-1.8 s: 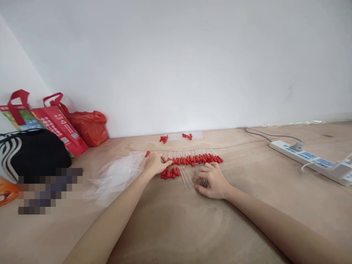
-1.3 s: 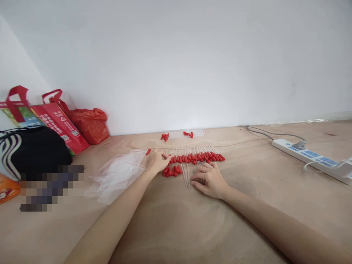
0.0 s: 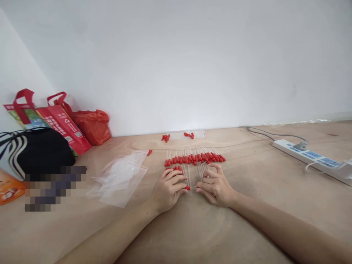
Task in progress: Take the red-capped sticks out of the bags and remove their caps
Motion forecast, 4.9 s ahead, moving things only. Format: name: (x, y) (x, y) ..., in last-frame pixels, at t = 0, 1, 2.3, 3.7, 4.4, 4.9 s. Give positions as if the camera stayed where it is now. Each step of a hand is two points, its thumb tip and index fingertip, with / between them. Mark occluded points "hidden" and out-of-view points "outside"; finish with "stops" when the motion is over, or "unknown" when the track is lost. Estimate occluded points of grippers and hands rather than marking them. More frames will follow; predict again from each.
red rubber cap: (150, 153) (150, 153) (150, 151) (162, 173) stops
red rubber cap: (187, 188) (141, 165) (154, 169) hidden (149, 175) (154, 183)
clear glass tube: (194, 188) (202, 168) hidden hidden hidden hidden
left hand: (188, 189)/(187, 189) (143, 166)/(146, 162) (151, 150)/(149, 152) (147, 177)/(149, 169) (145, 172)/(155, 169) (148, 186)/(155, 180)
right hand: (197, 189)/(197, 189) (208, 172)/(201, 169) (194, 173)/(194, 172) (213, 157)/(213, 154) stops

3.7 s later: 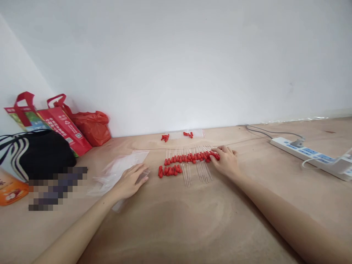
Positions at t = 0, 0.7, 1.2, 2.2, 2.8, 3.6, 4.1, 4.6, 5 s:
red rubber cap: hidden (150, 174) (154, 181) (159, 170) stops
red rubber cap: hidden hidden (209, 152) (201, 168) (198, 178) (197, 185) (214, 175) (223, 161) (217, 164)
clear glass tube: hidden hidden hidden (189, 168) (189, 180) (189, 185) (184, 179) (194, 165) (195, 167)
left hand: (148, 176)/(150, 168) (145, 172)/(155, 168) (149, 184)/(156, 179) (156, 165)/(156, 166) (187, 178)/(186, 181) (188, 183)/(186, 186) (181, 181)/(183, 182) (190, 172)/(193, 176) (196, 177)/(196, 180)
right hand: (212, 155)/(212, 153) (210, 152)/(209, 152) (213, 153)/(210, 152) (205, 171)/(201, 168) (203, 180)/(198, 178) (198, 187)/(198, 186) (214, 177)/(212, 178) (224, 163)/(222, 161) (217, 166)/(217, 166)

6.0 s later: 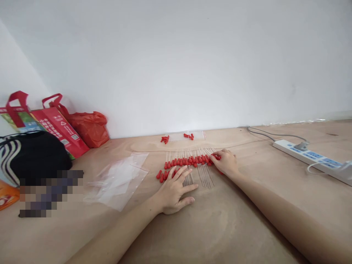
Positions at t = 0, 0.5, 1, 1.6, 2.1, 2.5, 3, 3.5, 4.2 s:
red rubber cap: hidden (217, 153) (200, 187) (199, 199) (224, 164) (224, 168) stops
clear glass tube: hidden hidden (193, 188) (192, 199) (180, 180) (186, 168) hidden hidden hidden
left hand: (194, 201)/(199, 187) (192, 191)/(193, 174) (190, 192)/(192, 186) (189, 197)/(188, 202) (172, 191)/(181, 180) (184, 175)/(187, 178) (195, 181)/(196, 181) (197, 191)/(198, 179) (180, 191)/(185, 185)
right hand: (212, 155)/(213, 156) (220, 154)/(218, 155) (204, 188)/(200, 187) (200, 200)/(200, 200) (226, 168)/(221, 166) (223, 167)/(223, 171) (224, 165)/(224, 170) (224, 162)/(223, 162) (219, 155)/(219, 159)

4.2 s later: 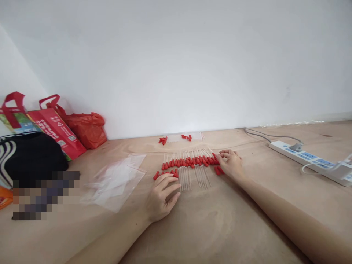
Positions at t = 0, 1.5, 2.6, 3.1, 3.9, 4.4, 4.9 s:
red rubber cap: (215, 156) (226, 160) (225, 168) hidden hidden hidden hidden
clear glass tube: (211, 151) (178, 173) (190, 172) hidden hidden hidden hidden
red rubber cap: hidden hidden hidden (218, 159) (206, 181) (198, 190) (201, 198)
clear glass tube: hidden hidden hidden hidden (194, 181) (191, 191) (192, 199)
left hand: (177, 192)/(182, 186) (171, 184)/(178, 174) (200, 187)/(199, 185) (181, 196)/(185, 196) (181, 191)/(188, 180) (189, 192)/(190, 192) (183, 196)/(183, 199)
right hand: (216, 156)/(216, 160) (224, 163)/(221, 160) (224, 166)/(223, 168) (220, 161)/(220, 162) (211, 184)/(207, 180) (199, 194)/(197, 188) (208, 195)/(207, 196)

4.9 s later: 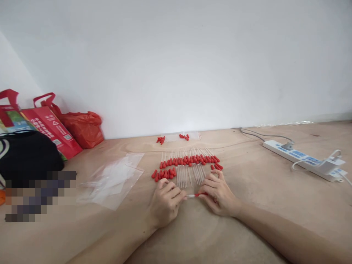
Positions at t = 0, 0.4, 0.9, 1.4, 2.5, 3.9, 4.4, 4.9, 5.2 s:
red rubber cap: (198, 194) (222, 158) (222, 164) (221, 165) hidden hidden hidden hidden hidden
clear glass tube: (190, 196) (178, 177) (197, 166) (199, 171) hidden hidden hidden hidden hidden
red rubber cap: hidden hidden hidden hidden (203, 158) (195, 194) (208, 179) (221, 156) (220, 162)
clear glass tube: hidden hidden hidden hidden hidden (188, 194) (176, 188) (188, 167) (192, 168)
left hand: (180, 193)/(181, 196) (174, 187)/(181, 175) (194, 172)/(197, 174) (207, 181)/(203, 180) (158, 182)/(157, 172) (186, 191)/(185, 195) (172, 189)/(175, 190) (182, 174)/(187, 173) (190, 175)/(193, 179)
right hand: (205, 192)/(203, 193) (224, 161)/(220, 159) (222, 164)/(223, 165) (223, 163)/(221, 165) (204, 158)/(202, 159) (197, 194)/(197, 196) (208, 181)/(207, 183) (224, 159)/(224, 158) (217, 164)/(219, 165)

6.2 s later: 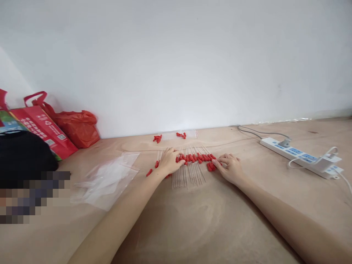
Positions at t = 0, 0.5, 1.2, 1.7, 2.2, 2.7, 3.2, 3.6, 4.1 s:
red rubber cap: hidden (185, 159) (180, 182) (183, 190) (183, 194) (144, 168) (147, 170) hidden hidden
clear glass tube: hidden hidden (189, 181) (189, 191) (190, 193) (205, 167) (203, 170) hidden hidden
left hand: (184, 161)/(183, 156) (187, 156)/(185, 161) (173, 184)/(177, 183) (183, 192)/(184, 190) (179, 193)/(180, 195) (145, 171)/(148, 165) (151, 169)/(149, 169) (158, 159)/(153, 165) (157, 161)/(154, 167)
right hand: (214, 161)/(214, 165) (215, 160)/(214, 164) (194, 189)/(190, 178) (192, 191)/(189, 189) (197, 193)/(194, 192) (210, 170)/(206, 168) (203, 173)/(202, 170) (209, 169)/(205, 167) (194, 171)/(196, 172)

